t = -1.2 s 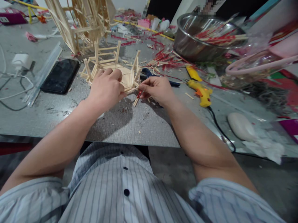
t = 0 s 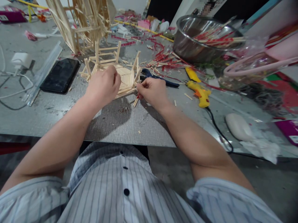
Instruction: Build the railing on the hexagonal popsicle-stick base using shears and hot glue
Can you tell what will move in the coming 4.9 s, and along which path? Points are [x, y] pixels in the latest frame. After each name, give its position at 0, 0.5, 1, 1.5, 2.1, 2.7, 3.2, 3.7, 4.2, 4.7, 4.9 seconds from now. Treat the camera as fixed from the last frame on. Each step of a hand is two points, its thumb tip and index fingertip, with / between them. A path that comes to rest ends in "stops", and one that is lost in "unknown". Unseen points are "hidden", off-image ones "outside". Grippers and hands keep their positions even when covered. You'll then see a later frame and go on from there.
short wooden stick: [127, 90] [127, 90] [127, 90] [127, 90] [131, 89] [133, 90] [134, 93] [132, 91] stops
left hand: [117, 75]/[116, 80] [117, 74]/[115, 86] [116, 76]/[115, 87] [116, 76]/[115, 87] [131, 93]/[125, 84] [126, 92]/[125, 96] [127, 93]/[126, 96] [125, 93]/[124, 96] [123, 91]/[121, 94] stops
right hand: [135, 84]/[139, 91] [135, 84]/[138, 91] [135, 85]/[139, 90] [135, 84]/[138, 91] [139, 84]/[140, 91] [138, 89]/[138, 91] [137, 88]/[137, 91] [135, 86]/[137, 93] [136, 92]/[135, 92] [133, 91]/[133, 93] [134, 92]/[132, 93]

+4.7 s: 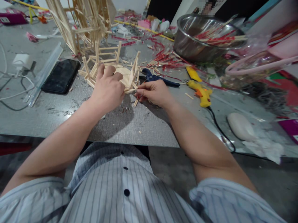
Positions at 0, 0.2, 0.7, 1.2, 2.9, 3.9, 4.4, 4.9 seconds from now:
yellow hot glue gun: [201, 91] [201, 91] [201, 91] [201, 91] [217, 72] [171, 93] [165, 95] [164, 95]
left hand: [125, 91]/[122, 96] [123, 92]/[120, 95] [125, 82]/[124, 84] [129, 93]/[126, 93] [119, 90]/[119, 96] stops
right hand: [134, 92]/[133, 93] [135, 92]/[132, 93] [133, 93]/[133, 94] [133, 93]/[134, 94] [208, 87]/[216, 81] [158, 100]/[161, 93] [155, 102]/[159, 99] [155, 103]/[158, 98]

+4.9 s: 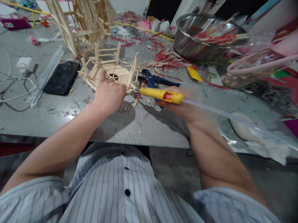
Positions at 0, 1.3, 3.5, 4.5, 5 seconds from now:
short wooden stick: [129, 91] [129, 91] [129, 90] [120, 92] [120, 92]
left hand: [119, 92]/[118, 97] [121, 91]/[119, 97] [119, 92]/[119, 98] [73, 42]/[86, 46] [102, 62]/[103, 60]

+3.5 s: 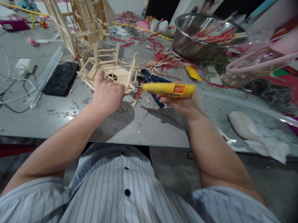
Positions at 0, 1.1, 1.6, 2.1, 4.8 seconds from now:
short wooden stick: [128, 90] [119, 93] stops
left hand: [119, 92]/[118, 98] [71, 43]/[84, 47] [101, 62]/[102, 60] [91, 53]/[96, 55] [67, 55]/[73, 60]

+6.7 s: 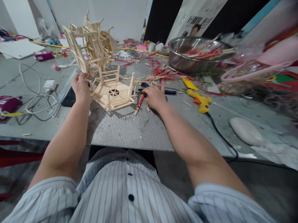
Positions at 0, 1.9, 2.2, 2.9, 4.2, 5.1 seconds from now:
thin wooden stick: hidden hidden hidden [151, 61] [143, 101] [145, 99]
right hand: [148, 96]/[140, 93] [141, 79]/[140, 78] [137, 81]/[136, 83] [151, 63]/[149, 63] [140, 97]/[143, 94] [152, 87]/[154, 92]

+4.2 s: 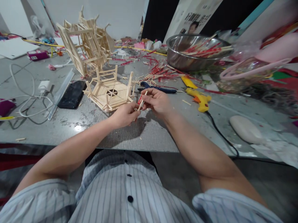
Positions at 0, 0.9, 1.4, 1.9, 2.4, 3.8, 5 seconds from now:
thin wooden stick: [142, 101] [145, 99] [140, 104] [142, 105] [142, 101] [123, 95] [120, 96]
left hand: [139, 113]/[142, 113] [140, 106]/[138, 114] [141, 107]/[137, 113] [143, 111]/[136, 115] [138, 104]/[139, 108] [120, 97]/[116, 97] [116, 98]/[114, 99]
right hand: [139, 97]/[142, 94] [151, 87]/[153, 92] [138, 100]/[142, 102] [143, 95]/[144, 103] [146, 91]/[143, 102] [139, 99]/[141, 101] [138, 101]/[140, 103]

